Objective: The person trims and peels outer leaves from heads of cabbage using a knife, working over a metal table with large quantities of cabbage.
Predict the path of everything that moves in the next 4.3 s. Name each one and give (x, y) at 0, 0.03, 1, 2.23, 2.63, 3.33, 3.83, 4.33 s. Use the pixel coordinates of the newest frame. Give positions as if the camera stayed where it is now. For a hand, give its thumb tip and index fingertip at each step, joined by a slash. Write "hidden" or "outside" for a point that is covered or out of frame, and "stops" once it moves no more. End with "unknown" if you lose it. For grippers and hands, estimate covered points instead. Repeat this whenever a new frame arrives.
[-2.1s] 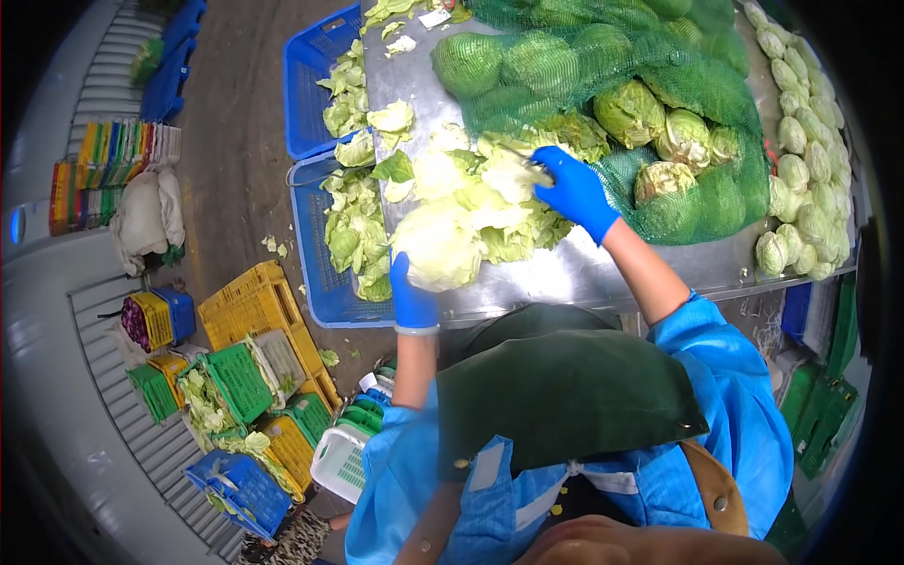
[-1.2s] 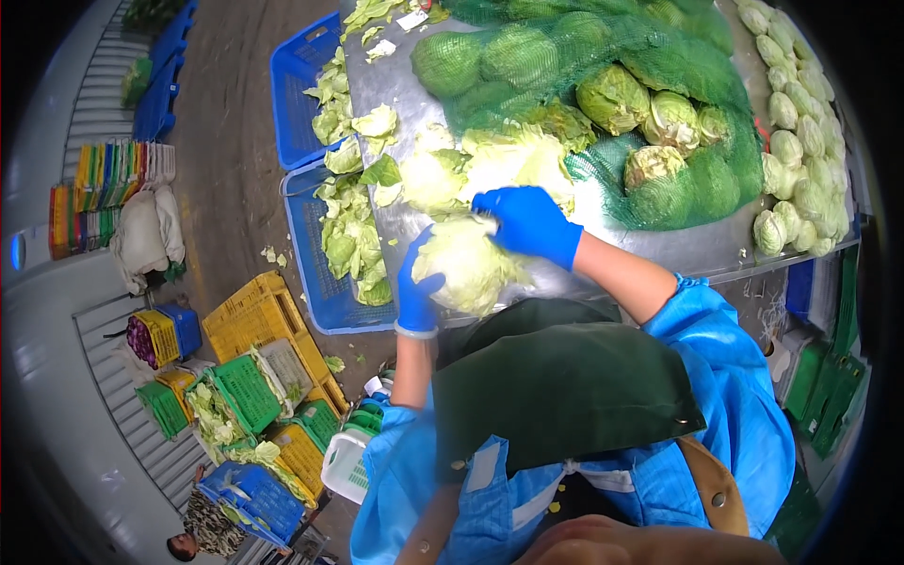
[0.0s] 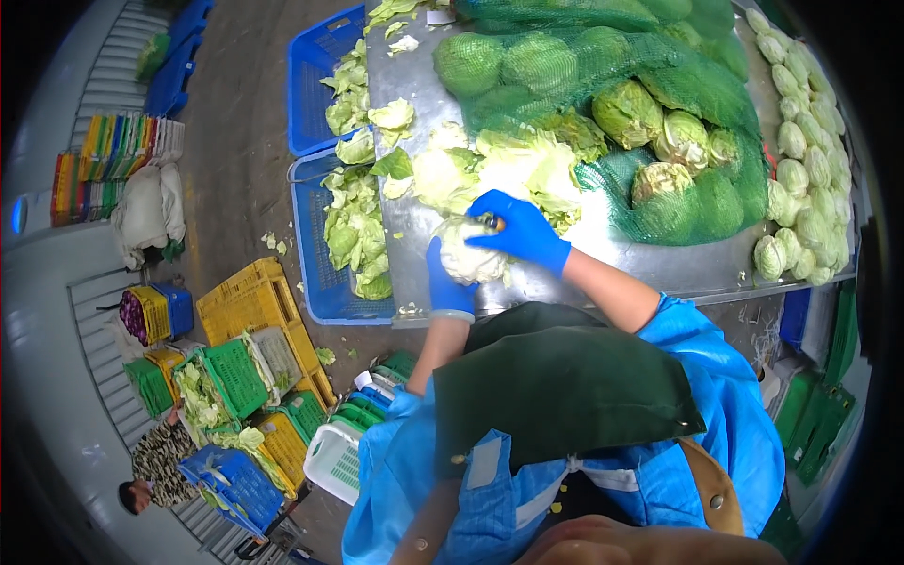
curved knife with wooden handle: (480, 220) (488, 211) (485, 170) (625, 276) (722, 281) (785, 206) (768, 130) hidden
pale cabbage head: (472, 250) (474, 249) (439, 228) (578, 228) (734, 243) (797, 185) (793, 177) (793, 177)
green cabbage head: (627, 112) (627, 112) (627, 112) (627, 112) (627, 112) (627, 112) (627, 112) (607, 147)
pile of loose cabbage leaves: (506, 174) (506, 174) (506, 174) (506, 174) (506, 174) (487, 190) (420, 185) (387, 178)
left hand: (432, 239)/(459, 223) (433, 240)/(459, 224) (391, 240)/(425, 212) (571, 233)/(591, 233) (568, 257)/(570, 244) (523, 263)/(529, 238) (437, 244)/(437, 231) (424, 204)/(419, 191)
right hand: (475, 236)/(477, 208) (482, 220)/(490, 202) (472, 247)/(467, 183) (633, 250)/(613, 222) (757, 283)/(751, 250) (780, 181)/(770, 178) (739, 127)/(733, 106) (590, 198)/(576, 179)

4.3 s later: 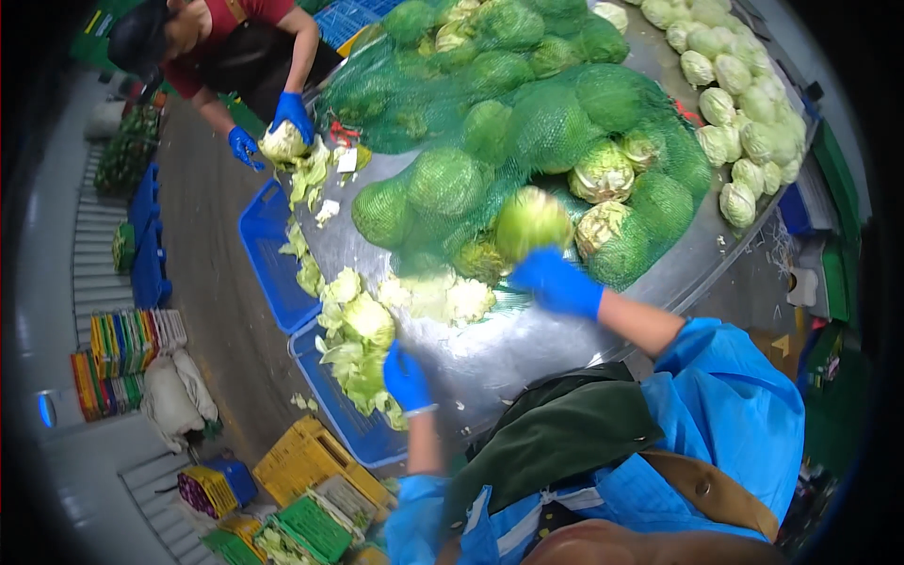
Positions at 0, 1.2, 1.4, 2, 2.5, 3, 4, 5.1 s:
curved knife with wooden handle: hidden (462, 303) (488, 322) (465, 348) (475, 326) (476, 314) (461, 298) hidden
green cabbage head: (534, 227) (438, 364) (441, 367) (442, 355) (454, 357) (432, 386) (471, 347) (478, 333)
pile of loose cabbage leaves: (364, 346) (373, 364) stops
left hand: (406, 353)/(397, 343) (442, 388)/(395, 378) (462, 397)/(431, 353) (463, 367)/(408, 343) (482, 362)/(431, 337) (433, 391)/(394, 388) (480, 343)/(446, 312) (483, 334)/(448, 310)
right hand: (541, 284)/(520, 276) (466, 327)/(453, 308) (509, 336)/(496, 319) (488, 358)/(481, 349) (485, 338)/(484, 332) (490, 336)/(490, 329) (471, 335)/(472, 296) (488, 296)/(486, 276)

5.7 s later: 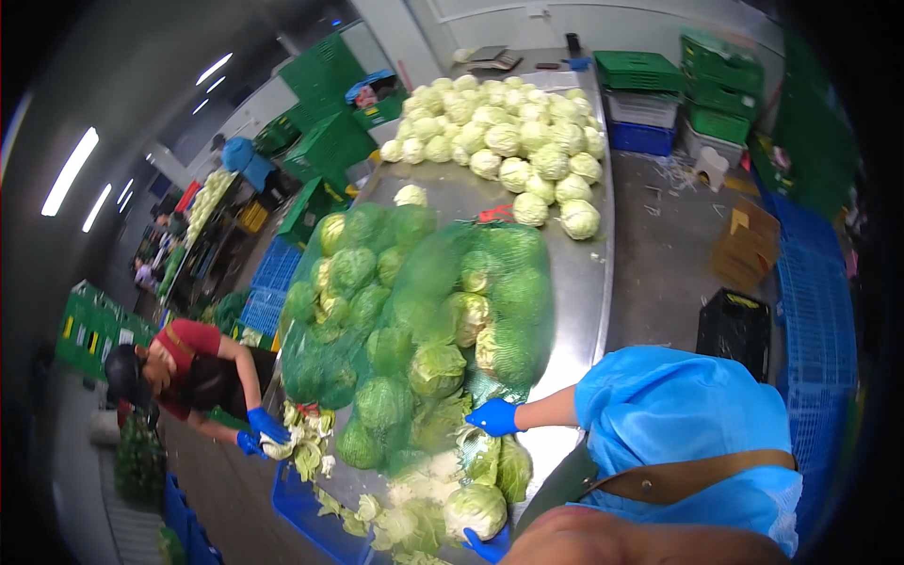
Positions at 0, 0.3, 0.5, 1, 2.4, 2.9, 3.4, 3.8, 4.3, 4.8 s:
curved knife with wooden handle: hidden (453, 477) (460, 477) (458, 469) (474, 448) (450, 454) (478, 467) (469, 472) (458, 481) (453, 485)
green cabbage head: (475, 514) (479, 508) (482, 504) (483, 498) (484, 490) (494, 479) (488, 497) (484, 497) (476, 498) (473, 496)
left hand: (472, 510)/(460, 510) (471, 525)/(465, 527) (467, 527)/(467, 521) (454, 543)/(440, 544) (497, 496)/(453, 509) (502, 485)/(465, 501) (493, 502)/(467, 512) (474, 534)/(456, 542) (498, 491)/(449, 507) (484, 478)/(446, 502)
right hand: (481, 429)/(465, 424) (472, 497)/(462, 471) (477, 505)/(468, 478) (482, 490)/(468, 472) (478, 453)/(471, 445) (461, 456)/(454, 449) (485, 479)/(474, 461) (486, 488)/(475, 464) (478, 479)/(465, 476) (473, 478)/(456, 475)

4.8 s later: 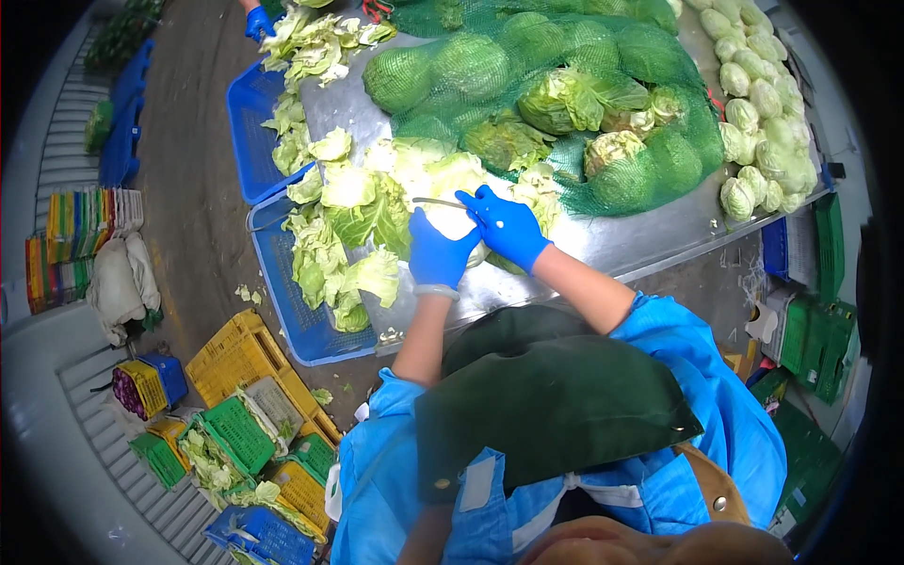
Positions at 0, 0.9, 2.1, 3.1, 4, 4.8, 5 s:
curved knife with wooden handle: (449, 203) (491, 177) (459, 232) (452, 189) (461, 189) (471, 171) (474, 178)
green cabbage head: (452, 233) (453, 258) (448, 237) (457, 235) (462, 212) (447, 229) (459, 220)
left hand: (482, 230)/(418, 211) (464, 288)/(417, 229) (470, 248)/(406, 220) (455, 268)/(426, 202) (478, 222)/(439, 191) (444, 252)/(411, 228) (444, 234)/(415, 214)
right hand: (474, 217)/(461, 197) (504, 198)/(507, 172) (496, 244)/(471, 216) (461, 214)/(458, 181) (490, 195)/(464, 175) (479, 193)/(487, 163) (471, 212)/(475, 193)

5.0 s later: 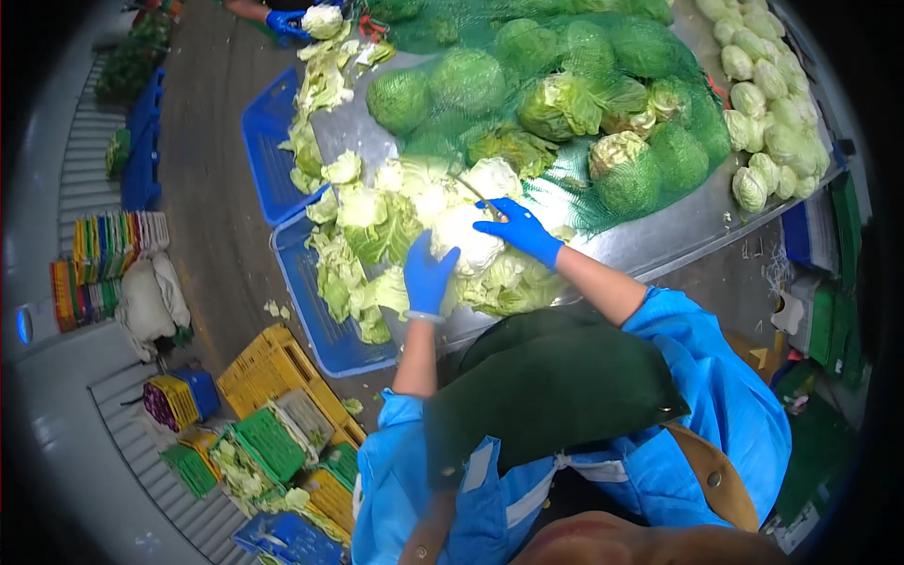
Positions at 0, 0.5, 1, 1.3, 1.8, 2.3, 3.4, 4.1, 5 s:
curved knife with wooden handle: (477, 196) (485, 213) (477, 259) (499, 261) (469, 248) hidden (436, 283) (505, 155) (561, 158)
green cabbage head: (468, 237) (474, 254) (465, 274) (471, 280) (461, 290) (468, 285) (439, 263) (448, 205) (494, 227)
left hand: (454, 252)/(426, 234) (426, 262)/(410, 238) (415, 263)/(395, 251) (440, 288)/(408, 283) (471, 294)/(429, 273) (478, 290)/(426, 266) (406, 269)/(434, 253) (379, 245)/(425, 200) (446, 227)/(484, 197)
right hand: (476, 230)/(480, 210) (478, 250)/(481, 219) (476, 292)/(474, 249) (479, 280)/(481, 255) (463, 266)/(471, 244) (470, 251)/(465, 225) (459, 280)/(438, 263) (490, 217)/(484, 169) (560, 191)/(552, 150)

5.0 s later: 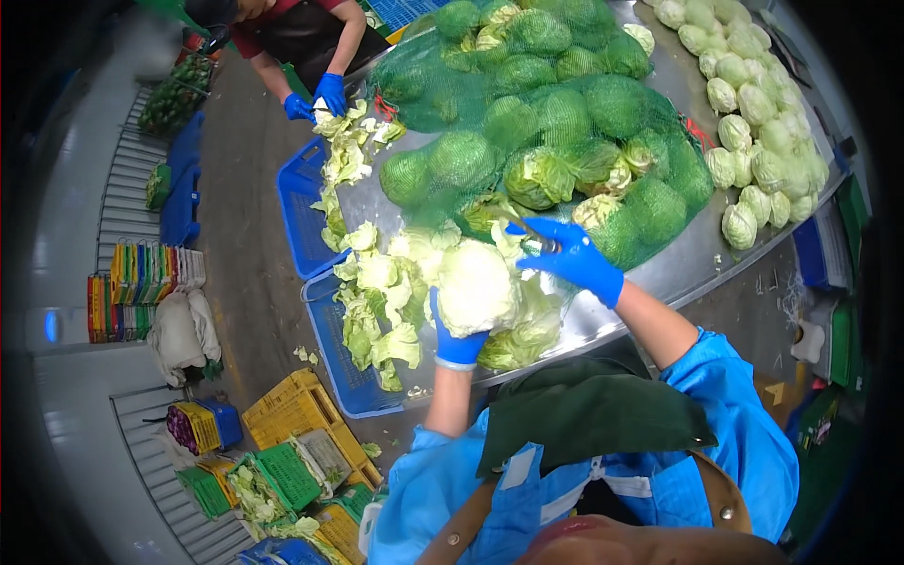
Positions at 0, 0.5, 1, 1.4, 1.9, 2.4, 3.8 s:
curved knife with wooden handle: (525, 229) (603, 205) (624, 217) (636, 266) (620, 253) (658, 236) (606, 244)
green cabbage head: (476, 288) (600, 240) (616, 240) (622, 265) (589, 265) (563, 256) (578, 246)
left hand: (436, 289)/(468, 264) (616, 278)/(572, 220) (623, 269)/(608, 216) (612, 277)/(611, 238) (528, 267)/(479, 239) (529, 276)/(534, 249) (596, 257)/(541, 229)
right hand: (523, 258)/(520, 222) (613, 218)/(574, 228) (634, 223)/(595, 227) (629, 244)/(596, 249) (615, 252)/(590, 256) (636, 243)/(625, 209) (630, 256)/(618, 230)

